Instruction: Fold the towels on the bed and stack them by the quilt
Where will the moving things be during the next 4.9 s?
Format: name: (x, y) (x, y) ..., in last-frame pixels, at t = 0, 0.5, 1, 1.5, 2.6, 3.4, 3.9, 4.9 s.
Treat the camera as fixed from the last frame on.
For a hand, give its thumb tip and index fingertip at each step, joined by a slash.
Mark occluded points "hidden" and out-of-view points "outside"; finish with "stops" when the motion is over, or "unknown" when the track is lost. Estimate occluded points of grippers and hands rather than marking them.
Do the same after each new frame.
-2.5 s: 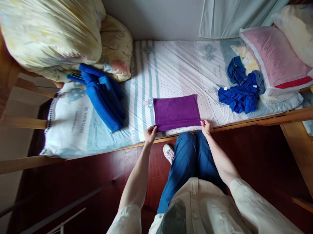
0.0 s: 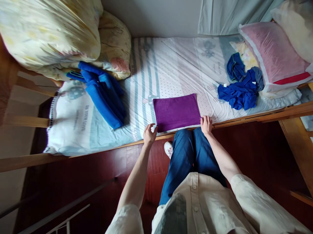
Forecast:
left hand: (157, 126)/(156, 124) (162, 131)/(164, 123) (158, 128)/(160, 124) (156, 125)/(156, 126) (157, 126)/(156, 129) (157, 127)/(156, 129) (157, 129)/(157, 125) (157, 131)/(160, 123)
right hand: (201, 118)/(200, 117) (196, 123)/(192, 118) (200, 122)/(195, 118) (198, 119)/(196, 118) (199, 120)/(199, 121) (199, 120)/(200, 120) (200, 121)/(194, 119) (196, 122)/(193, 118)

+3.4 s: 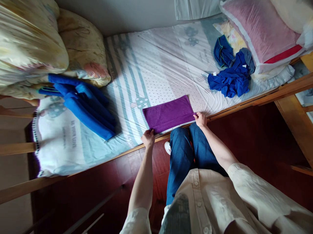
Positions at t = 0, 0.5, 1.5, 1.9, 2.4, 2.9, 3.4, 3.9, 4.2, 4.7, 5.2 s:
left hand: (152, 129)/(152, 132) (152, 132)/(151, 127) (152, 133)/(154, 125) (153, 131)/(155, 126) (150, 126)/(149, 126) (149, 127)/(149, 130) (148, 127)/(150, 131) (150, 128)/(149, 127) (153, 133)/(154, 126) (156, 133)/(155, 122) (153, 131)/(156, 123)
right hand: (194, 114)/(194, 115) (194, 115)/(189, 115) (191, 117)/(187, 114) (191, 116)/(187, 113) (190, 113)/(189, 111) (191, 112)/(191, 111) (192, 112)/(192, 110) (192, 113)/(193, 111) (193, 113)/(188, 113) (185, 116)/(185, 113) (191, 116)/(185, 111)

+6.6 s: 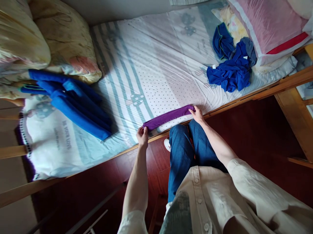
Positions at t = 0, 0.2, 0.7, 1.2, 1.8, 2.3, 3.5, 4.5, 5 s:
purple towel: (169, 117) (168, 118) (169, 118) (169, 118) (169, 117) (170, 118) (172, 112) (104, 94) (34, 75)
left hand: (145, 124)/(145, 126) (143, 123)/(145, 125) (144, 122)/(145, 125) (144, 123)/(145, 125) (145, 123)/(145, 125) (143, 132)/(141, 127) (162, 125)/(159, 118) unknown
right hand: (188, 108)/(190, 109) (189, 108)/(190, 109) (190, 109)/(191, 111) (189, 109)/(191, 110) (189, 109)/(191, 109) (193, 111)/(191, 108) (174, 104)/(177, 106) unknown

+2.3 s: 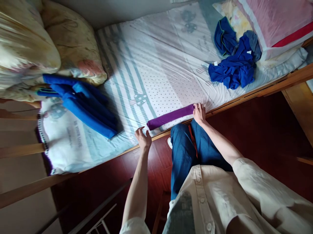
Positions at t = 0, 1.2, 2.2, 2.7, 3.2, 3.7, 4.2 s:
purple towel: (171, 116) (179, 112) (129, 90) (88, 72) (102, 84) (102, 84) (96, 87)
left hand: (146, 131)/(144, 126) (164, 124)/(162, 117) unknown
right hand: (194, 109)/(192, 106) (176, 103)/(178, 105) unknown

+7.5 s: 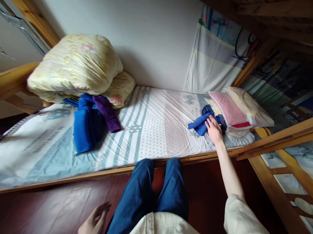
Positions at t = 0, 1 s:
blue towel: (201, 124) outside
right hand: (211, 122)/(207, 115) (147, 217)/(142, 220)

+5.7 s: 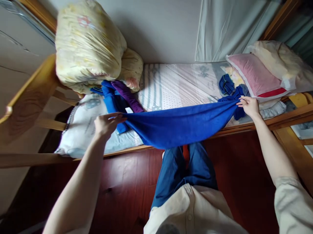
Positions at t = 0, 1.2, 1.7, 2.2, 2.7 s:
blue towel: (179, 127) (184, 117) (182, 119) (181, 120) (178, 121)
left hand: (122, 115)/(122, 114) (144, 137)/(148, 136) (151, 130)/(155, 129) (165, 128)/(163, 122) (165, 129)/(163, 122)
right hand: (237, 98)/(237, 99) (223, 125)/(220, 125) (210, 120)/(208, 117) (170, 123)/(168, 118) (190, 121)/(188, 116)

